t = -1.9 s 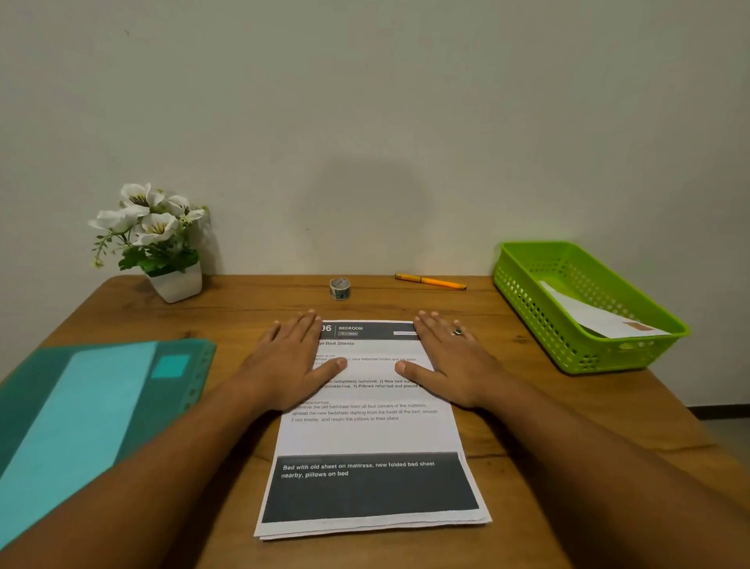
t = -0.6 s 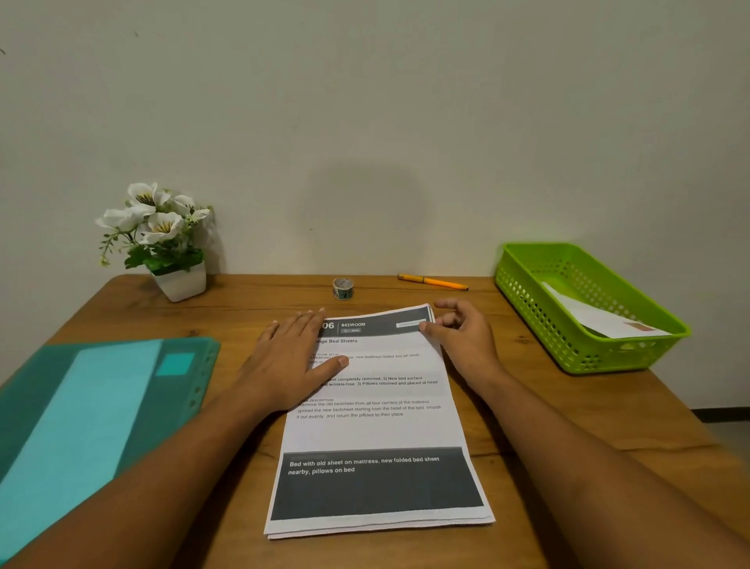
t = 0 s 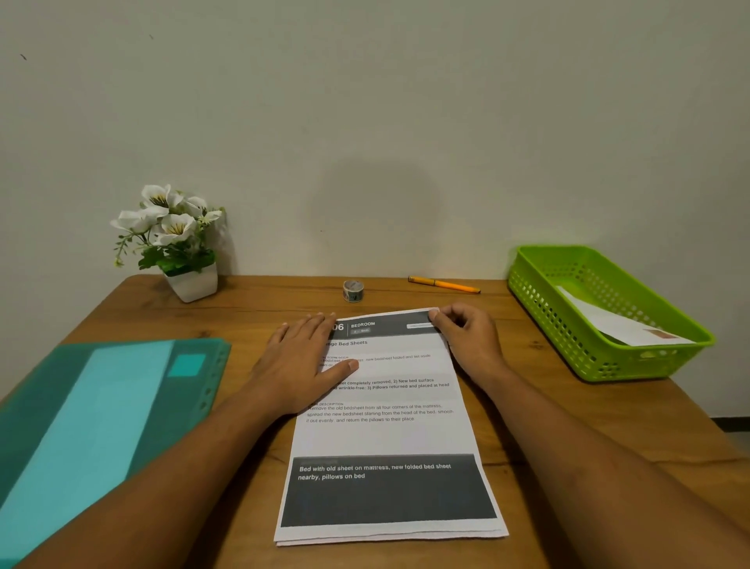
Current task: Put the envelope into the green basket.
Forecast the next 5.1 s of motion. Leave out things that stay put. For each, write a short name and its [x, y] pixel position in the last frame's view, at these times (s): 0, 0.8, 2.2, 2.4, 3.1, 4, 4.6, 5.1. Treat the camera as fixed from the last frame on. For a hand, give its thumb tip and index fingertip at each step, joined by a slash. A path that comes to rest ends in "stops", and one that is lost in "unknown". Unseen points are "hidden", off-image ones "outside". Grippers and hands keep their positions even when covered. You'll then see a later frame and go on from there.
printed paper sheet numbered 3406: [387, 413] [379, 408] [378, 416] [379, 416] [383, 415] [347, 426] [383, 419] [384, 419]
left hand: [354, 357]/[334, 309] [334, 353]/[295, 283] [347, 367]/[338, 342] [344, 365]/[339, 337] [357, 360]/[337, 324] [346, 362]/[340, 325] [359, 377]/[343, 328] [356, 392]/[341, 354]
right hand: [431, 310]/[431, 323] [432, 346]/[428, 333] [425, 365]/[423, 365] [409, 357]/[406, 347] [411, 366]/[429, 330] [347, 370]/[348, 337] [420, 367]/[428, 334] [417, 376]/[431, 336]

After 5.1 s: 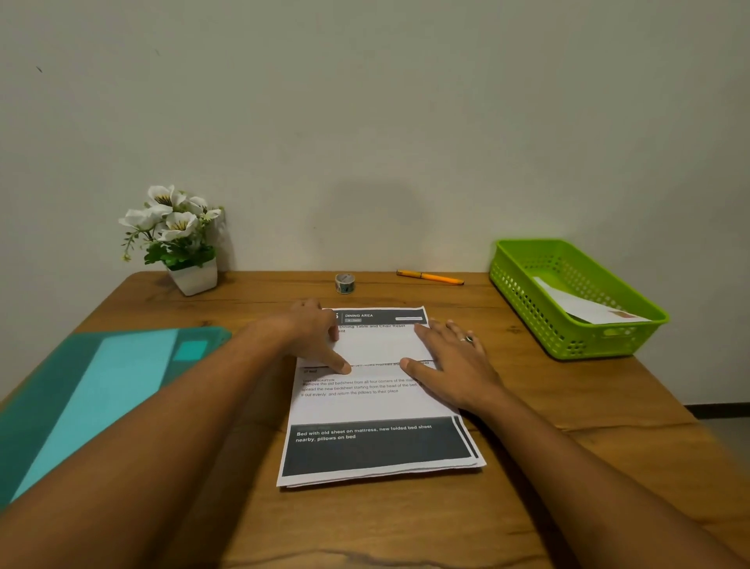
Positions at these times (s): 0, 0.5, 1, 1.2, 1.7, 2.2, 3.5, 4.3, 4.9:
printed paper sheet numbered 3406: [375, 397] [376, 398] [377, 391] [378, 391] [367, 380] [363, 395] [373, 378] stops
left hand: [348, 371]/[335, 339] [350, 371]/[338, 336] [350, 355]/[348, 327] [343, 353]/[350, 327] [340, 351]/[346, 333] [341, 364]/[349, 353] [344, 371]/[327, 332] [347, 360]/[333, 323] [346, 359]/[332, 324]
right hand: [404, 356]/[417, 321] [405, 356]/[419, 321] [402, 362]/[419, 306] [398, 357]/[397, 299] [396, 350]/[389, 337] [383, 358]/[373, 342] [401, 366]/[414, 327] [401, 362]/[420, 327] [395, 367]/[408, 329]

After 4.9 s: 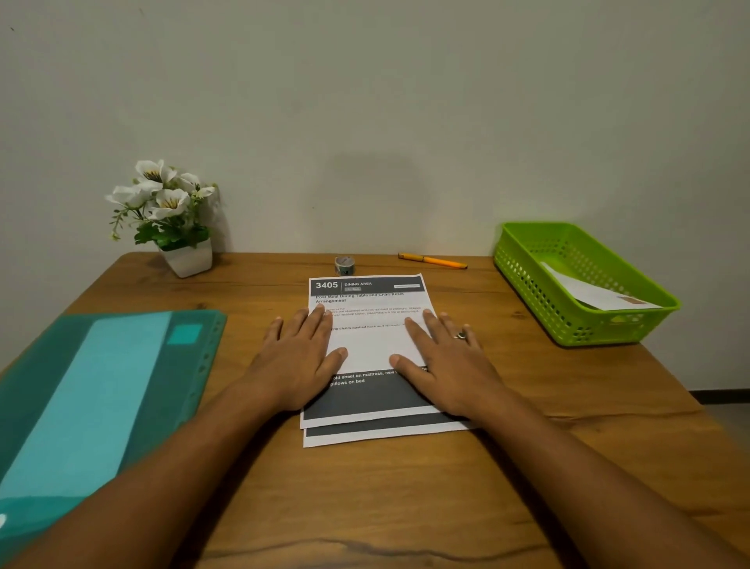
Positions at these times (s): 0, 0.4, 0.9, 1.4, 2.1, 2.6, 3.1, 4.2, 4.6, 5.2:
printed paper sheet numbered 3406: [369, 367] [374, 366] [377, 360] [373, 362] [384, 354] [374, 348] [346, 346] [388, 338] [366, 348] [368, 363]
left hand: [344, 344]/[330, 308] [359, 367]/[337, 314] [358, 373]/[355, 313] [359, 366]/[366, 310] [325, 366]/[357, 320] [355, 361]/[349, 333] [340, 355]/[328, 315] [380, 346]/[364, 309] [342, 357]/[319, 318] [327, 368]/[312, 340]
right hand: [395, 353]/[408, 314] [394, 359]/[420, 314] [395, 363]/[401, 300] [388, 361]/[376, 283] [429, 356]/[429, 336] [398, 352]/[409, 343] [355, 355]/[361, 320] [399, 342]/[415, 306] [392, 350]/[415, 309] [391, 368]/[416, 321]

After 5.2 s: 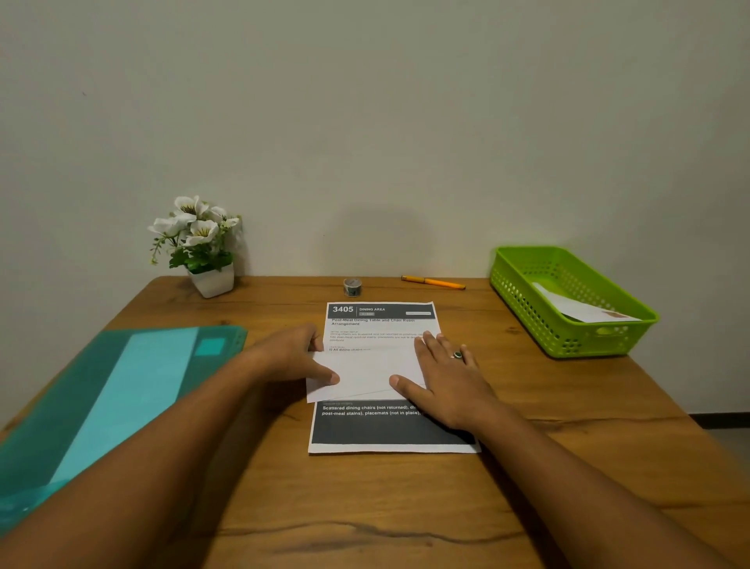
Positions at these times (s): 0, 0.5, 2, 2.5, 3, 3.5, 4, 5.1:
printed paper sheet numbered 3406: [375, 372] [366, 344] [372, 282] [375, 290] [371, 301] [361, 311] [355, 320] [362, 357]
left hand: [338, 375]/[324, 351] [334, 320]/[338, 317] [346, 270]/[343, 244] [346, 260]/[344, 260] [358, 246]/[365, 248] [340, 244]/[340, 251] [291, 269]/[296, 277] [360, 350]/[356, 323]
right hand: [395, 374]/[418, 334] [375, 323]/[372, 320] [398, 258]/[397, 264] [401, 245]/[396, 240] [371, 257]/[364, 266] [374, 278]/[372, 289] [418, 308]/[418, 323] [368, 353]/[362, 331]

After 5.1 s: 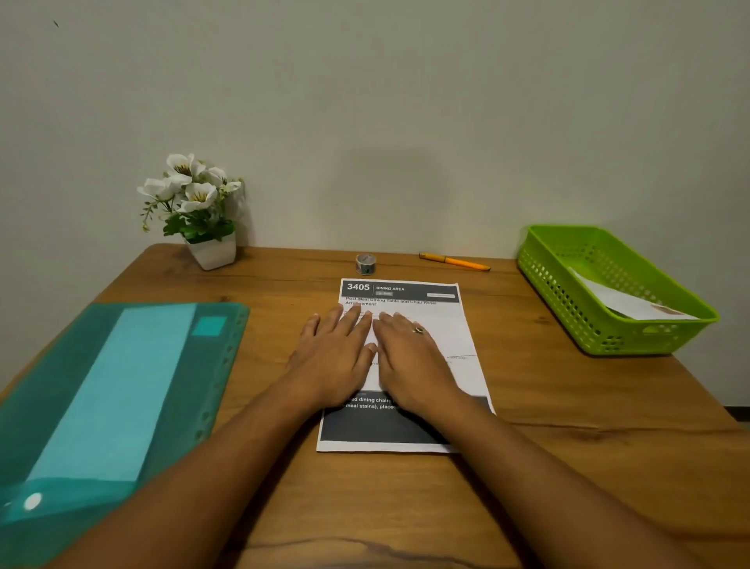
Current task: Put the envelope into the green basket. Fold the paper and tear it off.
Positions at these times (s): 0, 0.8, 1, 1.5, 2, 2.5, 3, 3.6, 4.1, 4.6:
printed paper sheet numbered 3406: [374, 343] [413, 338] [397, 340] [363, 339] [401, 341] [389, 346] [381, 358] stops
translucent teal plastic folder: [117, 397] [117, 397] [117, 397] [117, 397] [117, 397] [117, 397] [117, 397] [116, 412] stops
left hand: [373, 338]/[369, 307] [398, 343]/[388, 305] [361, 341]/[348, 302] [353, 338]/[347, 302] [354, 338]/[347, 302] [323, 344]/[321, 308] [174, 376]/[180, 342] [11, 535]/[12, 537] [10, 486]/[28, 478] [3, 476]/[10, 483]
right hand: [382, 341]/[375, 315] [435, 336]/[450, 307] [436, 338]/[450, 308] [367, 344]/[373, 310] [443, 336]/[454, 307] [413, 341]/[428, 302] [271, 380]/[285, 330] [68, 492]/[105, 477] [51, 530]/[32, 490] [80, 500]/[85, 471]

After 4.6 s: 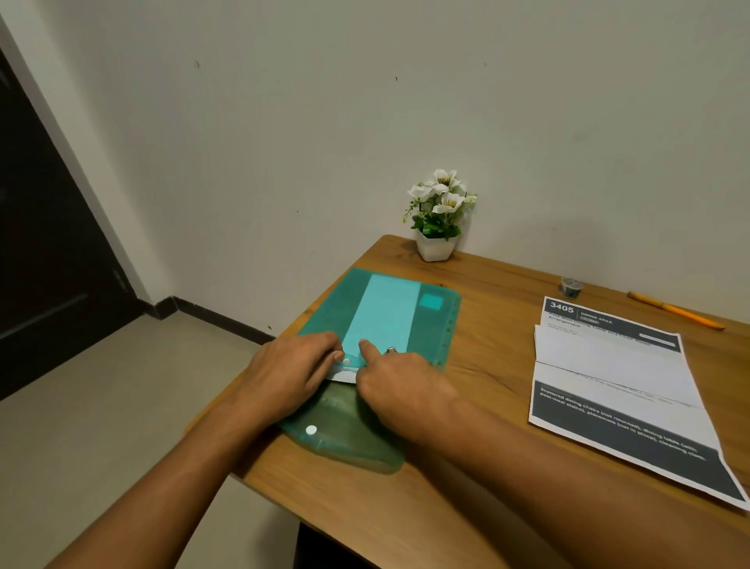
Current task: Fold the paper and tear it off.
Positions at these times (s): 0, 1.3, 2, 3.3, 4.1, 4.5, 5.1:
long plain white envelope: [380, 321] [378, 337] [508, 238] [521, 305] [522, 312] [529, 312] [530, 306]
translucent teal plastic folder: [373, 338] [362, 363] [372, 332] stops
left hand: [341, 349]/[339, 355] [356, 384]/[344, 370] [395, 327]/[394, 311] [532, 320]/[528, 307] [521, 322]/[521, 313] [598, 375]/[592, 332] [582, 351]/[568, 355]
right hand: [372, 382]/[368, 367] [373, 306]/[385, 306] [573, 185]/[569, 182] [607, 330]/[611, 335] [591, 343]/[600, 347] [591, 339]/[587, 353] [599, 340]/[584, 343]

